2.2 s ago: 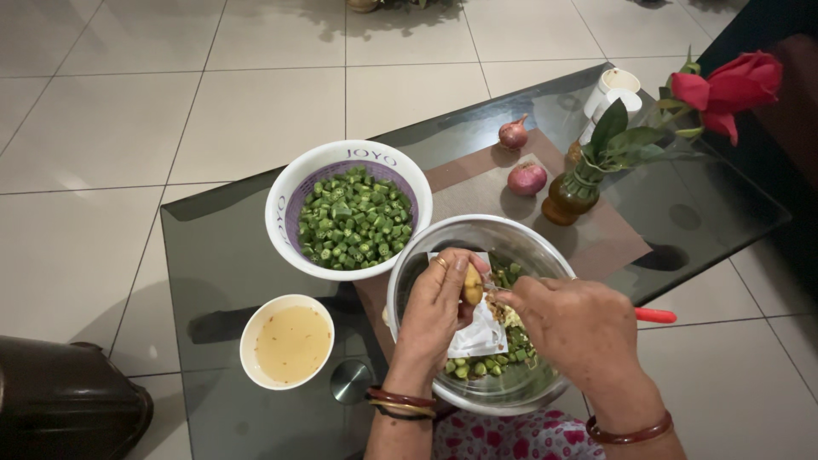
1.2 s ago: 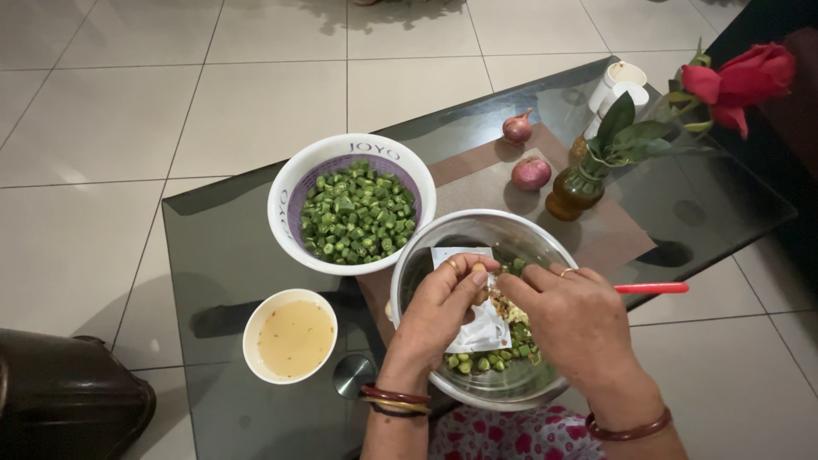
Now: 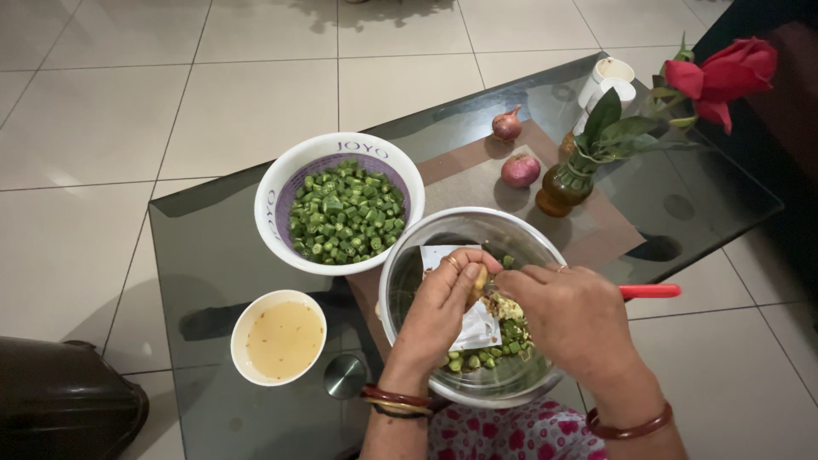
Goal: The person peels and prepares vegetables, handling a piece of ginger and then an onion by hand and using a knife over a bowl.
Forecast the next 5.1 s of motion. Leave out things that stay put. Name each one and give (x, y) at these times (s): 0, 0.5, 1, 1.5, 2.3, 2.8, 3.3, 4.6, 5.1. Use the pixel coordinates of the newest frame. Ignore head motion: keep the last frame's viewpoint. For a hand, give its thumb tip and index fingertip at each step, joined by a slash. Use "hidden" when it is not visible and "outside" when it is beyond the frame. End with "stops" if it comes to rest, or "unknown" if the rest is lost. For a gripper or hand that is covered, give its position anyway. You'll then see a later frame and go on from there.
piece of ginger: (479, 277) (483, 285) (484, 275) (484, 277) (469, 291) (464, 316) (380, 271) (409, 269) (405, 267)
red-handled knife: (601, 291) (583, 295) (615, 304) (511, 287) (541, 307) (510, 324) (420, 255) (440, 259) (436, 257)
left hand: (476, 267)/(493, 271) (474, 261)/(498, 268) (479, 258)/(492, 259) (472, 254)/(495, 255) (508, 316)/(495, 287) (495, 354)/(494, 329) (423, 277)/(410, 259) (445, 273)/(434, 262) (442, 271)/(430, 261)
right hand: (525, 293)/(505, 285) (525, 297)/(518, 290) (517, 283)/(518, 281) (520, 300)/(510, 303) (555, 255)/(546, 248) (562, 241)/(553, 244) (525, 287)/(510, 262) (519, 265)/(480, 214) (520, 267)/(487, 223)

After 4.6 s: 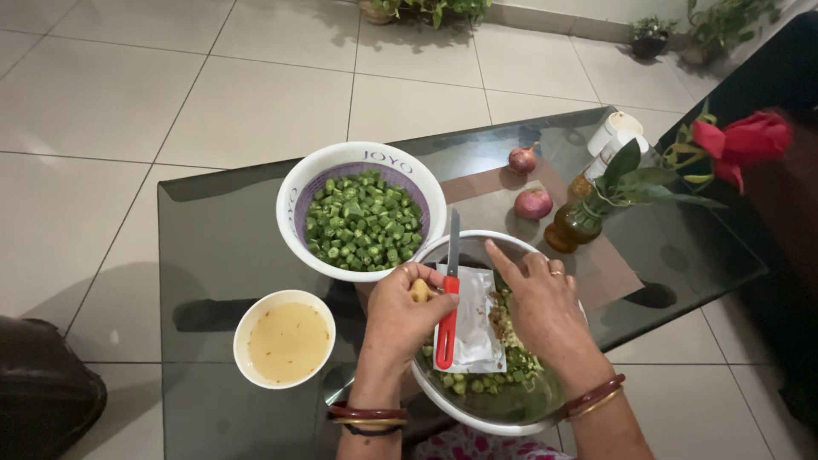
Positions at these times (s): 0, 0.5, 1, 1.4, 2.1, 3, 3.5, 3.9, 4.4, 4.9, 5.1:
piece of ginger: (419, 290) (415, 288) (414, 289) (449, 297) (490, 302) (476, 296) (486, 304) (517, 285) (523, 279) (544, 278) (547, 278)
red-handled knife: (451, 284) (447, 282) (447, 279) (481, 286) (517, 296) (596, 311) (523, 298) (551, 283) (560, 276) (583, 275) (584, 277)
left hand: (454, 298)/(444, 286) (451, 296)/(440, 285) (452, 296)/(440, 283) (482, 304)/(471, 293) (465, 284)/(492, 283) (480, 314)/(478, 282) (486, 324)/(485, 290) (416, 306)/(407, 310) (292, 319)/(301, 322) (284, 333)/(287, 309) (282, 328)/(286, 313)
right hand: (522, 299)/(491, 245) (522, 302)/(495, 254) (533, 349)/(527, 321) (489, 342)/(484, 293) (494, 319)/(501, 301) (542, 318)/(561, 322) (510, 313)/(504, 293) (529, 289)/(531, 284) (539, 282)/(539, 275) (561, 279)/(561, 273) (562, 280)/(562, 273)

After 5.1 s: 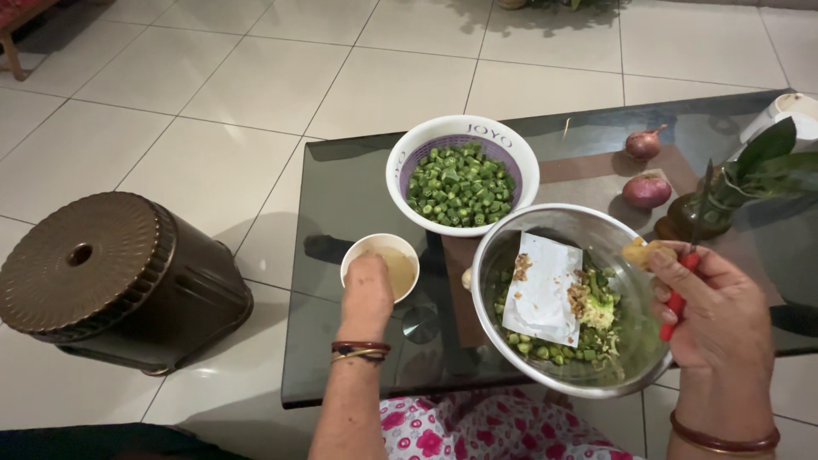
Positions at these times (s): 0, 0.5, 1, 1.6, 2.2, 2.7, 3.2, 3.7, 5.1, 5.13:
left hand: (381, 268)/(385, 256) (373, 256)/(369, 233) (382, 256)/(375, 253) (389, 265)/(391, 268) (388, 266)/(386, 271) (387, 251)/(383, 256) (381, 257)/(382, 261) (383, 252)/(377, 256) (385, 251)/(388, 246) (383, 243)/(384, 248)

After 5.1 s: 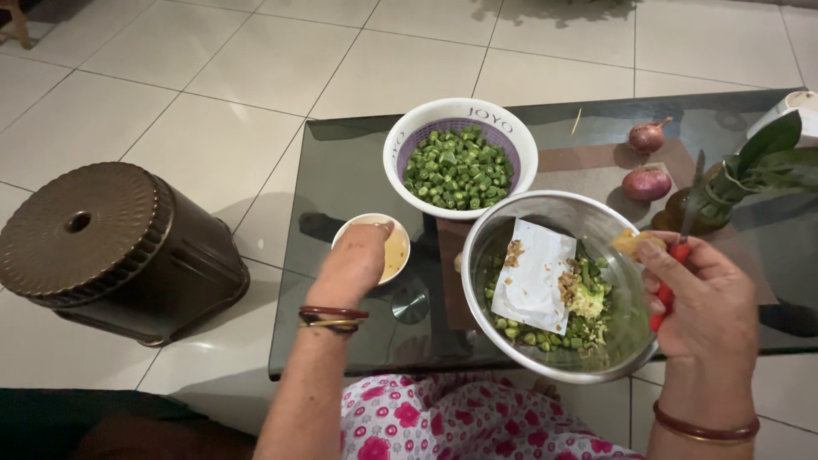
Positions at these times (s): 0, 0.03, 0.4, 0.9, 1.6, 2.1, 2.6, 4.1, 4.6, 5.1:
piece of ginger: (634, 243) (634, 243) (636, 245) (633, 243) (605, 251) (557, 271) (571, 299) hidden hidden hidden
red-handled knife: (681, 244) (680, 244) (682, 246) (680, 242) (649, 245) (619, 258) (634, 248) (461, 190) (506, 197) (484, 170)
left hand: (382, 235)/(386, 231) (381, 227)/(382, 233) (373, 234)/(374, 233) (373, 241)/(379, 231) (575, 259)/(571, 229) (549, 245)/(556, 249) (599, 312)/(592, 300) (445, 233)/(450, 234) (486, 247)/(496, 238) (464, 224)/(473, 221)
right hand: (649, 249)/(654, 242) (650, 249)/(653, 243) (651, 249)/(655, 243) (647, 248)/(651, 241) (617, 260)/(622, 249) (618, 248)/(604, 242) (639, 241)/(627, 235) (381, 257)/(389, 252) (419, 249)/(427, 245) (421, 240)/(409, 235)

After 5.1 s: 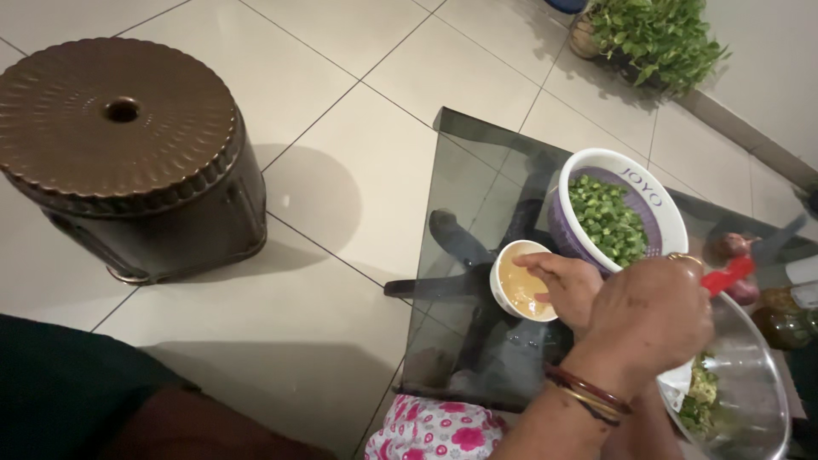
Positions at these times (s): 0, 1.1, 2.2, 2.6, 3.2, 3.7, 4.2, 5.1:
piece of ginger: hidden hidden (528, 224) (535, 224) (538, 224) (550, 228) (551, 244) (551, 267)
red-handled knife: (748, 262) (570, 188) (596, 179) (602, 183) (602, 183) (620, 189) (686, 281) (631, 346)
left hand: (699, 302)/(689, 298) (535, 216)/(530, 217) (560, 211)/(561, 215) (565, 215)/(562, 219) (569, 213)/(562, 214) (582, 223)/(577, 225) (647, 299)/(636, 297) (564, 275)/(555, 251)
right hand: (535, 273)/(519, 262) (514, 273)/(515, 268) (600, 245)/(559, 233) (554, 236)/(547, 259) (508, 271)/(508, 263) (566, 277)/(559, 263) (726, 312)/(678, 300) (612, 367)/(627, 353)

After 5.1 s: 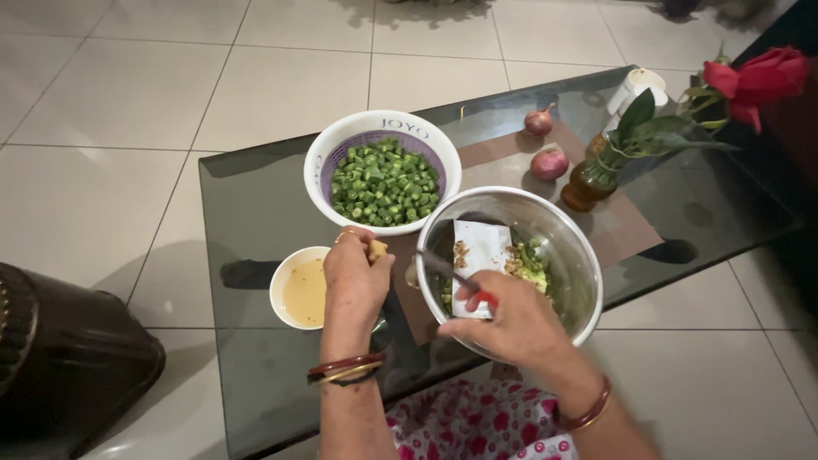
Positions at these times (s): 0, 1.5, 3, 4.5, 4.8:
piece of ginger: (376, 250) (509, 236) (509, 144) (490, 174) (490, 174)
red-handled knife: (470, 286) (552, 261) (521, 134) (604, 202) (598, 235)
large red onion: (548, 164) (548, 164) hidden (559, 206) (537, 222)
steel bowl of vegetable scraps: (509, 272) (509, 272) (553, 269) (543, 254) (543, 254)
left hand: (390, 252)/(372, 233) (522, 236)/(506, 231) (523, 342)/(528, 329) (531, 253)/(513, 218) (557, 252)/(534, 197)
right hand: (458, 318)/(474, 293) (511, 264)/(522, 228) (504, 154)/(519, 147) (567, 206)/(564, 194) (567, 222)/(558, 212)

